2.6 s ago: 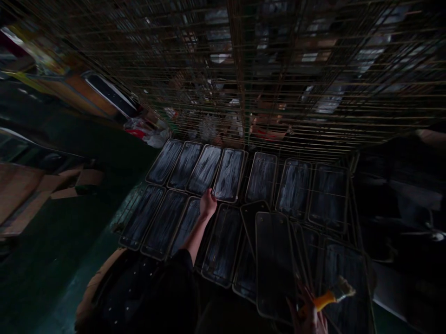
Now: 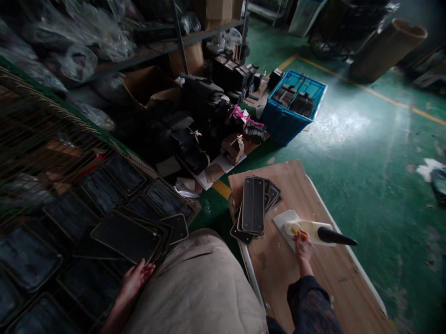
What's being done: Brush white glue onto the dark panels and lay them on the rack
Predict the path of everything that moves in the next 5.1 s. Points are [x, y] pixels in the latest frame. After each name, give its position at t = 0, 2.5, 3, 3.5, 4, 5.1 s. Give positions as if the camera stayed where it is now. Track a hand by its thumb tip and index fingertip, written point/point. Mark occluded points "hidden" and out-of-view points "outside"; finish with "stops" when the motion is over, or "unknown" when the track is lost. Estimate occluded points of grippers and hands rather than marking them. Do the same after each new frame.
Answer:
yellow-handled glue brush: [300, 234] [190, 209] [86, 235] [85, 221] [82, 225] [81, 233]
dark rectangular panel with tan edging: [126, 238] [108, 245] [109, 249] [108, 245] [111, 244] [104, 247]
left hand: [147, 262]/[146, 264] [133, 259]/[133, 268] [130, 266]/[134, 273] [127, 264]/[134, 270] [130, 265]/[136, 269] [125, 267]/[132, 272]
right hand: [299, 230]/[298, 232] [196, 212]/[198, 207] [88, 237]/[90, 233] [85, 224]/[84, 222] [85, 228]/[84, 226] [82, 236]/[80, 235]

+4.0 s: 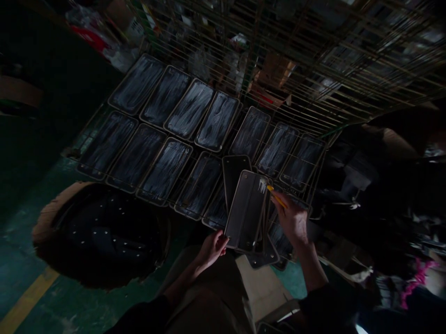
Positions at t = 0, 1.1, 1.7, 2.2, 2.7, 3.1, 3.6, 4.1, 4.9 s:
yellow-handled glue brush: [275, 194] [264, 192] [255, 231] [246, 214] [248, 202] [235, 261] [255, 211] [262, 246] [265, 262]
right hand: [275, 201]/[273, 193] [263, 197]/[260, 189] [255, 239]/[249, 230] [247, 222]/[243, 216] [249, 207]/[245, 200] [237, 266]/[229, 257] [255, 220]/[253, 212] [265, 254]/[260, 245] [267, 266]/[263, 260]

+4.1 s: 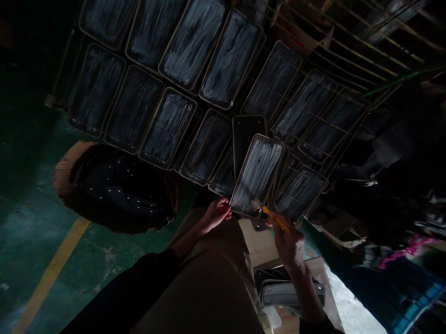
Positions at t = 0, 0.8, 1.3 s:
yellow-handled glue brush: [272, 215] [274, 230] [294, 171]
right hand: [275, 222]/[270, 214] [275, 234]/[271, 228] [295, 178]/[293, 171]

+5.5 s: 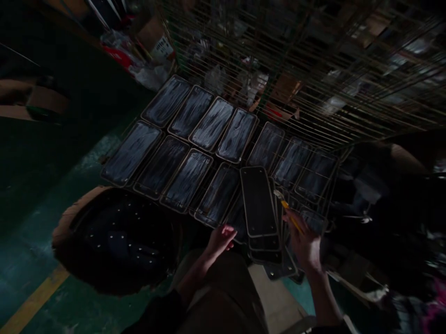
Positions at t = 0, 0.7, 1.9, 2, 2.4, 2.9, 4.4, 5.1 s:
yellow-handled glue brush: [289, 210] [303, 231] [302, 218] [304, 222] [320, 228] [294, 209] [292, 201] [282, 263]
dark rectangular panel with tan edging: [259, 201] [273, 208] [277, 218] [278, 217] [283, 229] [276, 230] [274, 229] [273, 225]
right hand: [291, 224]/[287, 214] [301, 249]/[296, 234] [302, 233]/[298, 220] [304, 236]/[300, 224] [316, 245]/[315, 232] [295, 219]/[290, 209] [295, 207]/[287, 202] [286, 268]/[276, 264]

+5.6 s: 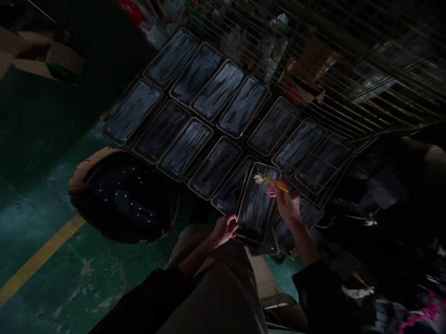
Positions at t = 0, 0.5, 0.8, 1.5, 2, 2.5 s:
yellow-handled glue brush: [272, 183] [257, 205] [274, 180] [255, 245] [265, 244] [271, 194]
right hand: [277, 187]/[271, 183] [261, 212]/[254, 206] [273, 188]/[267, 181] [261, 253]/[254, 245] [273, 249]/[268, 241] [273, 198]/[268, 192]

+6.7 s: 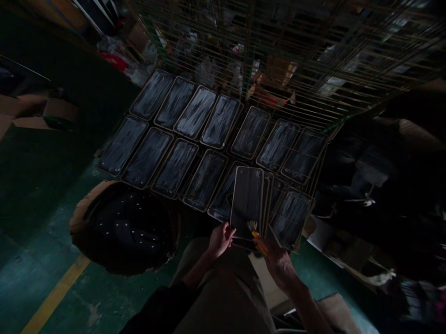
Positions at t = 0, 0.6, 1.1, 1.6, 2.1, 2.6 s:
yellow-handled glue brush: [259, 241] [265, 179] [264, 253] outside outside outside
dark rectangular panel with tan edging: [247, 202] [248, 203] [253, 206] [257, 209] stops
left hand: [235, 229]/[232, 232] [236, 228]/[235, 229] [238, 230]/[233, 230] [237, 241]/[234, 238] [235, 240]/[234, 242] [236, 241]/[236, 242]
right hand: [264, 249]/[254, 239] [267, 186]/[262, 180] [265, 260]/[259, 250] outside outside outside

